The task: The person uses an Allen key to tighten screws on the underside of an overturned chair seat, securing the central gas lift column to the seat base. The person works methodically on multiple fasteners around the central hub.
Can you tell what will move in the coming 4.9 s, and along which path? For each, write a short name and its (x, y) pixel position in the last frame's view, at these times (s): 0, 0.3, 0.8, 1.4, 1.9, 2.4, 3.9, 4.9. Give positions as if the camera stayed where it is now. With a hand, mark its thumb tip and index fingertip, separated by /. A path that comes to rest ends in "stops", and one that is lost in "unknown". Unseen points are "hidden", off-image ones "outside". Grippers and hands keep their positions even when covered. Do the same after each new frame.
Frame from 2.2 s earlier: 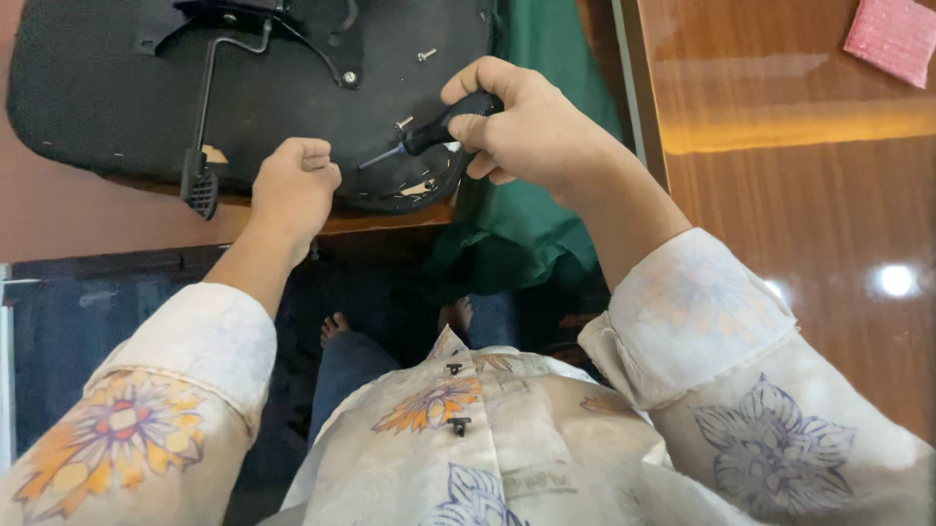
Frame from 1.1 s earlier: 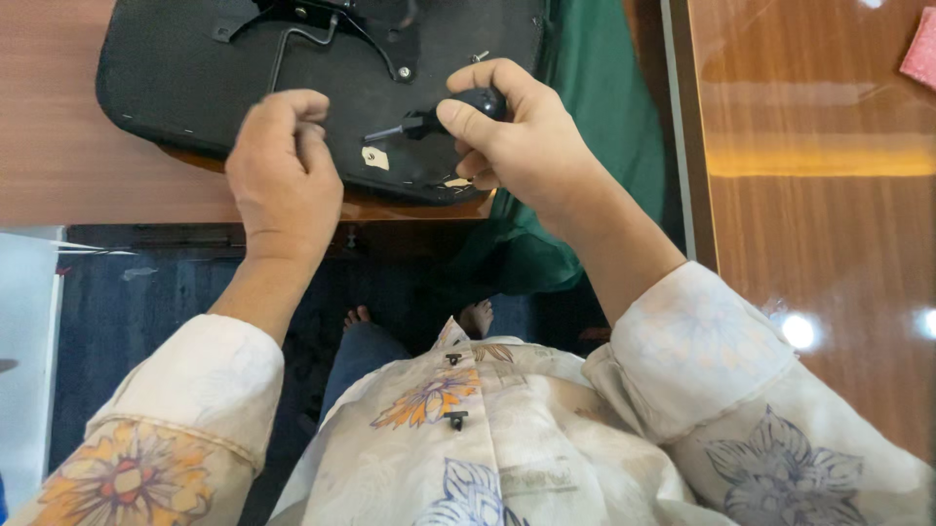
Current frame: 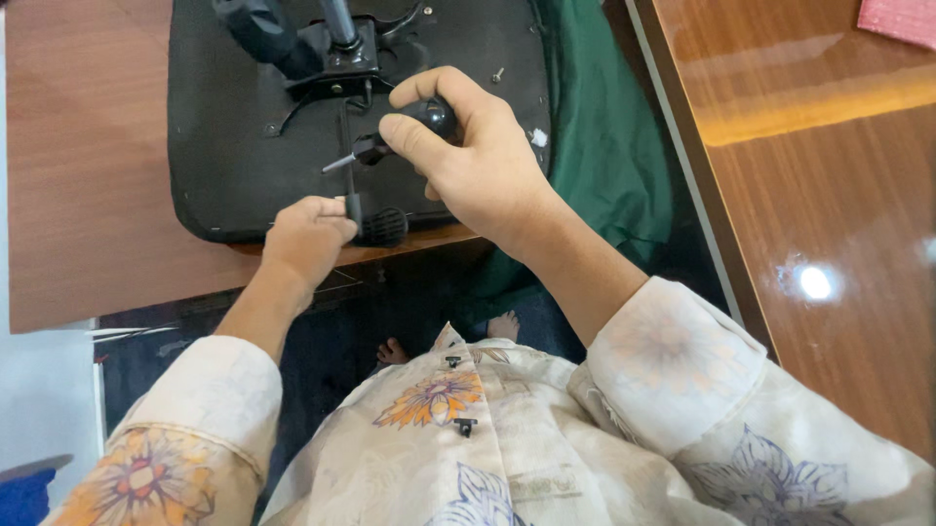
black-handled screwdriver: (383, 142) (409, 137) (408, 173) (422, 168) (414, 179) hidden hidden hidden
chair adjustment lever with ribbed paddle: (354, 207) (392, 214) (382, 134) (392, 165) (388, 154) (402, 233) hidden hidden
left hand: (350, 228)/(350, 210) (383, 233)/(383, 214) (363, 219)/(371, 193) (361, 212)/(374, 175) (383, 214)/(402, 195) (395, 247)/(396, 210) (402, 237)/(391, 202) (400, 238)/(390, 203)
right hand: (385, 125)/(391, 104) (392, 141)/(403, 122) (382, 189)/(392, 160) (415, 179)/(422, 151) (405, 190)/(416, 162) (396, 184)/(413, 163) (410, 225)/(387, 171) (408, 234)/(384, 184)

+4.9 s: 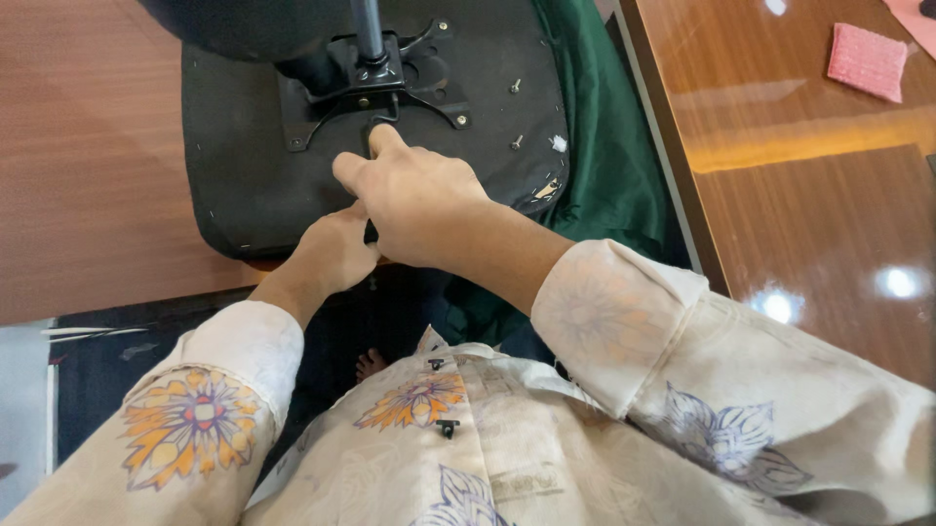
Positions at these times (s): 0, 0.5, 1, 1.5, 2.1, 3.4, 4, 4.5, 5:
left hand: (385, 244)/(375, 207) (375, 209)/(363, 189) (387, 212)/(378, 202) (373, 203)/(365, 192) (380, 208)/(372, 183) (378, 221)/(383, 211) (373, 214)/(370, 203) (387, 210)/(388, 193) (376, 219)/(376, 203)
right hand: (388, 240)/(362, 184) (379, 210)/(372, 160) (356, 226)/(350, 190) (347, 207)/(355, 176) (365, 211)/(371, 179) (378, 239)/(349, 210) (367, 221)/(345, 191) (381, 222)/(358, 186) (369, 220)/(350, 209)

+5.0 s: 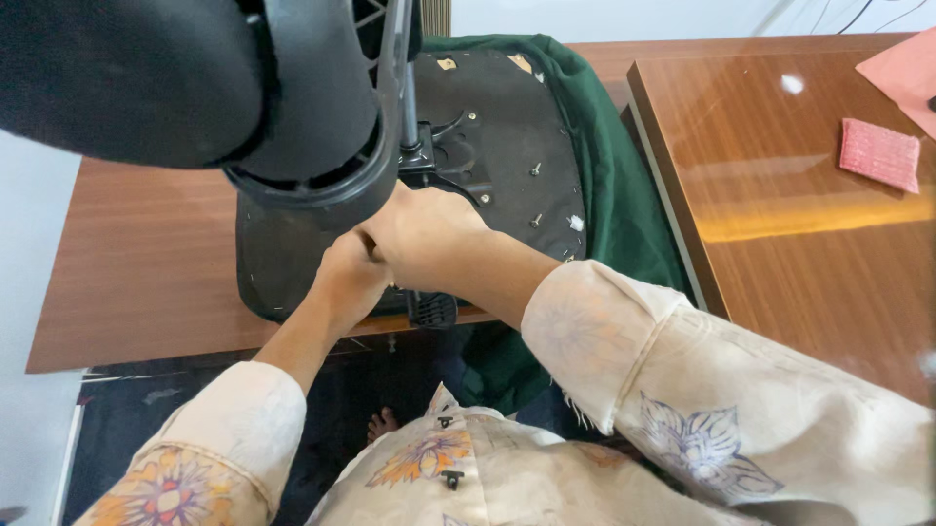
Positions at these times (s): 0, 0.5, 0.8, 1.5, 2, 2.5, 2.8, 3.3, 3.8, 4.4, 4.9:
black chair base with caster wheels: (249, 80) (249, 80) (249, 80) (456, 92) (613, 66) (661, 45) (713, 54) stops
left hand: (397, 258)/(397, 244) (390, 258)/(391, 247) (388, 257)/(390, 247) (397, 249)/(396, 233) (408, 257)/(404, 248) (409, 256)/(406, 245) (409, 257)/(404, 246) (390, 250)/(395, 254) (393, 247)/(393, 242) (389, 247)/(387, 240) (385, 244)/(377, 234)
right hand: (391, 259)/(374, 248) (389, 267)/(361, 246) (371, 259)/(368, 232) (313, 147)/(346, 190) (407, 115)/(443, 29) (439, 44)/outside (382, 111)/(418, 42) (361, 253)/(368, 229) (367, 246)/(373, 224) (369, 247)/(363, 222) (369, 246)/(362, 210)

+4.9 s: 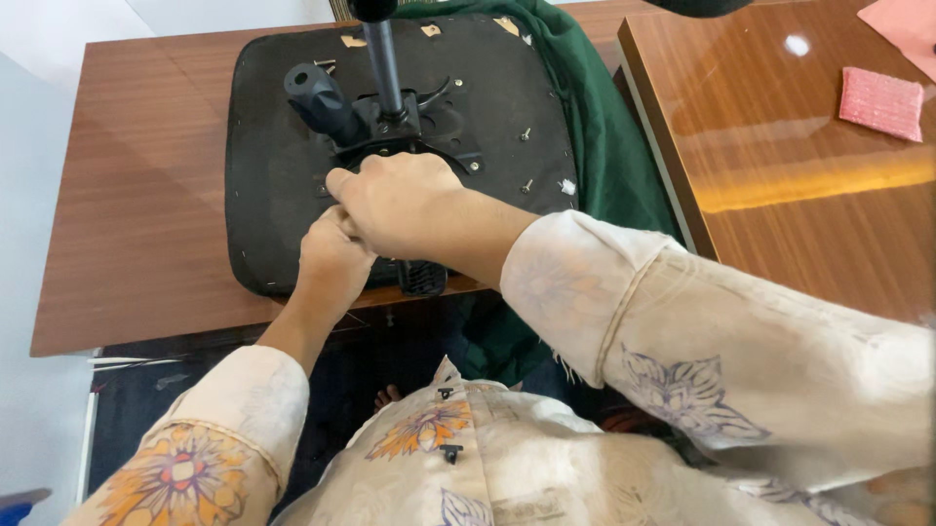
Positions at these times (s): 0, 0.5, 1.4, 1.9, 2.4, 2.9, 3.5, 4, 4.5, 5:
left hand: (380, 230)/(372, 221) (387, 226)/(376, 202) (387, 234)/(382, 222) (388, 233)/(384, 226) (382, 235)/(381, 218) (387, 231)/(391, 221) (389, 235)/(390, 225) (387, 234)/(390, 226) (388, 236)/(383, 223) (383, 236)/(382, 219)
right hand: (362, 231)/(354, 195) (362, 229)/(364, 200) (355, 233)/(354, 215) (370, 236)/(355, 213) (373, 234)/(352, 207) (381, 242)/(356, 208) (379, 241)/(358, 212) (378, 241)/(353, 206) (378, 244)/(350, 213) (370, 244)/(340, 196)

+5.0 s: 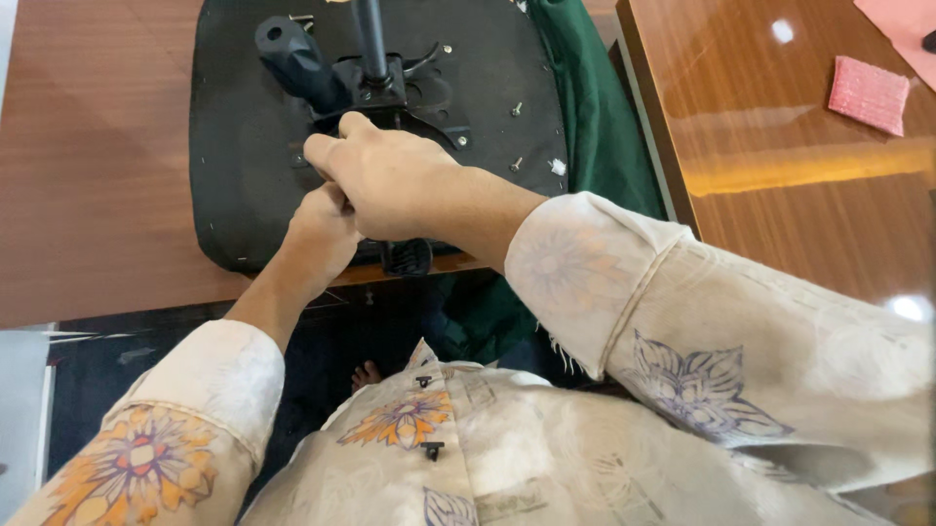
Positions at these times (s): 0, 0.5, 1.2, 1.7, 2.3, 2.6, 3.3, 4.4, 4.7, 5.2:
left hand: (373, 212)/(372, 195) (368, 202)/(371, 191) (368, 199)/(358, 184) (367, 198)/(364, 179) (366, 201)/(368, 179) (375, 197)/(371, 175) (376, 204)/(373, 185) (381, 214)/(377, 199) stops
right hand: (360, 219)/(329, 167) (359, 208)/(318, 150) (352, 199)/(329, 159) (365, 203)/(343, 166) (355, 197)/(349, 166) (365, 211)/(348, 165) (368, 212)/(344, 168) (375, 224)/(343, 195) (348, 200)/(354, 177) (354, 200)/(359, 176)

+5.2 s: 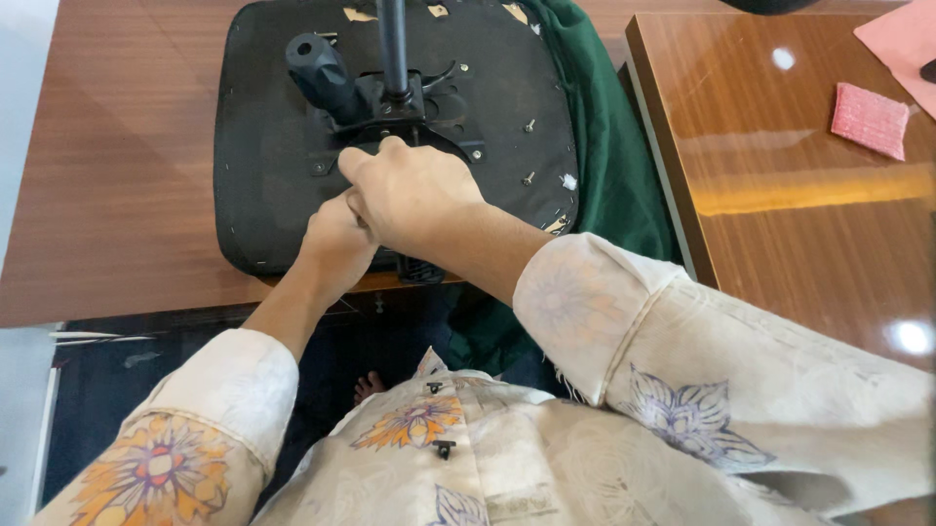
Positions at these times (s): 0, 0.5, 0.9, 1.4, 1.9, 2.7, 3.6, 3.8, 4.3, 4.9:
left hand: (383, 215)/(383, 210) (386, 220)/(381, 199) (386, 219)/(379, 199) (377, 217)/(373, 208) (383, 206)/(379, 179) (346, 213)/(349, 181) (370, 198)/(365, 164) (370, 198)/(363, 174) (368, 196)/(371, 178) (359, 196)/(359, 175)
right hand: (361, 207)/(366, 183) (367, 213)/(360, 186) (373, 224)/(355, 191) (371, 227)/(345, 201) (377, 218)/(347, 179) (342, 211)/(324, 171) (356, 210)/(327, 145) (358, 204)/(336, 147) (347, 191)/(333, 134) (334, 183)/(319, 133)

